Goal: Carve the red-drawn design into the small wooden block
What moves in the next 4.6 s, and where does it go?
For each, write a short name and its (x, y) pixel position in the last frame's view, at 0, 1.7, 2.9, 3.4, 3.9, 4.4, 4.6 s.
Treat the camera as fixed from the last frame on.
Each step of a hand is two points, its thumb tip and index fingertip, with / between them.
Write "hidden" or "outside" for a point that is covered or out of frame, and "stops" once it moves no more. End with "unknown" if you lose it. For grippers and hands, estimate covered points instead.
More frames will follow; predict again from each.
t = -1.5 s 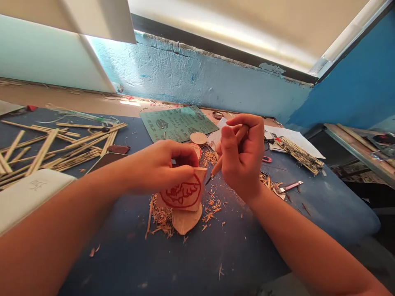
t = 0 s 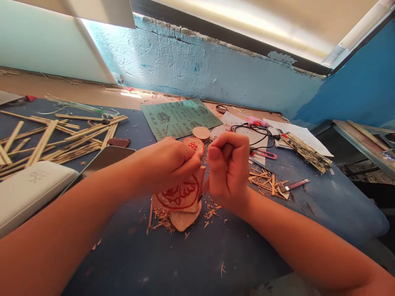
wooden block with red circular design: (179, 192) (173, 172) (184, 169) (189, 169) hidden hidden hidden
wooden-handled carving knife: (206, 186) hidden (221, 155) (216, 154) (219, 161) (221, 162) (219, 159)
left hand: (205, 159)/(181, 177) (184, 130)/(171, 153) (203, 140)/(187, 168) (203, 147)/(190, 168) (207, 159)/(189, 178) (205, 163)/(193, 174) (206, 162)/(192, 174)
right hand: (213, 154)/(213, 149) (184, 196)/(171, 199) (222, 139)/(215, 149) (207, 146)/(214, 156) (210, 150)/(219, 165) (219, 146)/(223, 162) (212, 153)/(217, 166)

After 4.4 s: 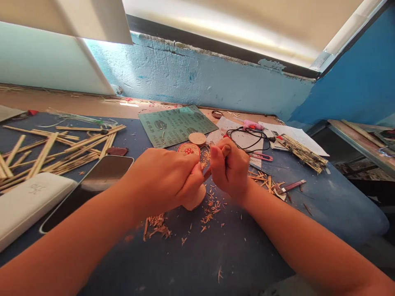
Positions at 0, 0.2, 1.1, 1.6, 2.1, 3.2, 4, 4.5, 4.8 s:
wooden-handled carving knife: (213, 167) (211, 164) (212, 168) (211, 171) (206, 174) (203, 174) (204, 168) stops
left hand: (200, 168)/(188, 179) (200, 167)/(187, 179) (196, 164)/(188, 182) (200, 168)/(186, 182) (197, 165)/(186, 179) (195, 161)/(187, 179) (196, 156)/(190, 170) (199, 158)/(190, 169) (196, 155)/(189, 168)
right hand: (210, 152)/(216, 167) (204, 159)/(210, 171) (212, 154)/(208, 165) (212, 156)/(208, 167) (208, 158)/(208, 170) (201, 160)/(205, 172) (197, 158)/(202, 171) stops

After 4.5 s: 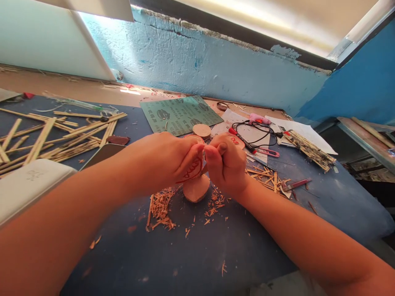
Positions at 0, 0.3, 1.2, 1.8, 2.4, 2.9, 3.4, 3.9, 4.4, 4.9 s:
left hand: (206, 151)/(195, 162) (203, 148)/(194, 161) (198, 153)/(194, 163) (202, 148)/(191, 163) (199, 147)/(191, 161) (200, 145)/(191, 161) (200, 149)/(191, 162) (201, 146)/(192, 160) (200, 148)/(191, 159) (201, 156)/(192, 161)
right hand: (207, 151)/(212, 165) (205, 151)/(211, 165) (195, 149)/(204, 165) (205, 153)/(214, 168) (201, 151)/(214, 170) (205, 147)/(217, 164) (199, 141)/(215, 161) (207, 147)/(220, 165) (205, 144)/(216, 163) (200, 150)/(212, 167)

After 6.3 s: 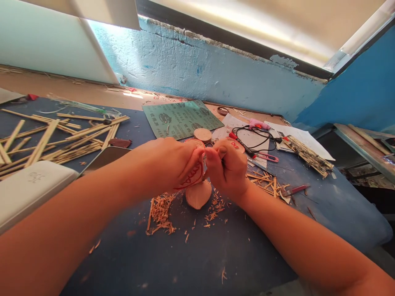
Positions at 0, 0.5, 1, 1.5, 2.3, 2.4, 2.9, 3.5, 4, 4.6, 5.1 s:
wooden-handled carving knife: (212, 165) (211, 162) (217, 161) (211, 166) (212, 162) (211, 165) (219, 159) (214, 164) (216, 160) (211, 166) (209, 167)
right hand: (207, 151)/(215, 168) (203, 153)/(213, 169) (219, 144)/(220, 160) (208, 148)/(212, 163) (210, 148)/(211, 164) (210, 148)/(212, 164) (217, 145)/(215, 156) (212, 144)/(213, 160) (219, 146)/(212, 157) (211, 149)/(211, 162) (207, 149)/(210, 162)

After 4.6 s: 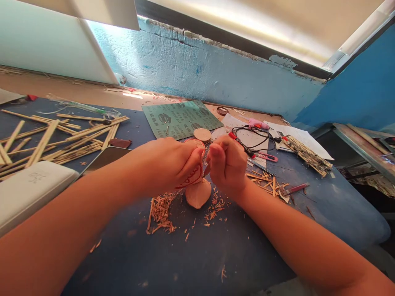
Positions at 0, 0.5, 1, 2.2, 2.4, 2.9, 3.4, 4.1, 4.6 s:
wooden block with red circular design: (193, 175) (191, 175) (183, 172) (192, 178) (194, 179) (193, 173) (196, 175) (196, 172) (194, 164)
wooden-handled carving knife: (210, 167) (208, 167) (214, 153) (231, 182) (233, 184) (235, 183) (236, 196) (236, 172) (239, 160)
left hand: (203, 153)/(196, 164) (203, 152)/(195, 164) (199, 146)/(193, 161) (201, 202)/(194, 166) (205, 202)/(192, 169) (203, 190)/(202, 155) (203, 189)/(204, 155) (210, 163)/(203, 158) (207, 157)/(202, 152)
right hand: (210, 150)/(210, 163) (206, 150)/(209, 163) (204, 147)/(215, 153) (225, 186)/(220, 190) (225, 189)/(225, 196) (230, 190)/(216, 189) (223, 201)/(211, 206) (230, 180)/(220, 178) (230, 167)/(213, 155)

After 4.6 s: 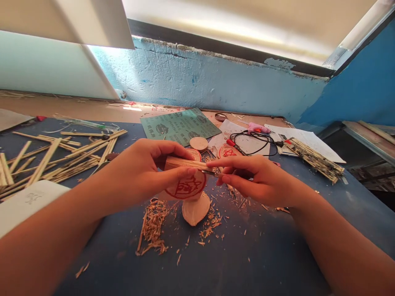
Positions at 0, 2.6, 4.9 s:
wooden block with red circular design: (185, 178) (193, 189) (192, 195)
wooden-handled carving knife: (233, 173) (245, 109) hidden
left hand: (197, 171)/(195, 164) (202, 184)/(207, 183) (203, 195)/(202, 206)
right hand: (224, 180)/(206, 167) (223, 65)/(225, 47) unknown

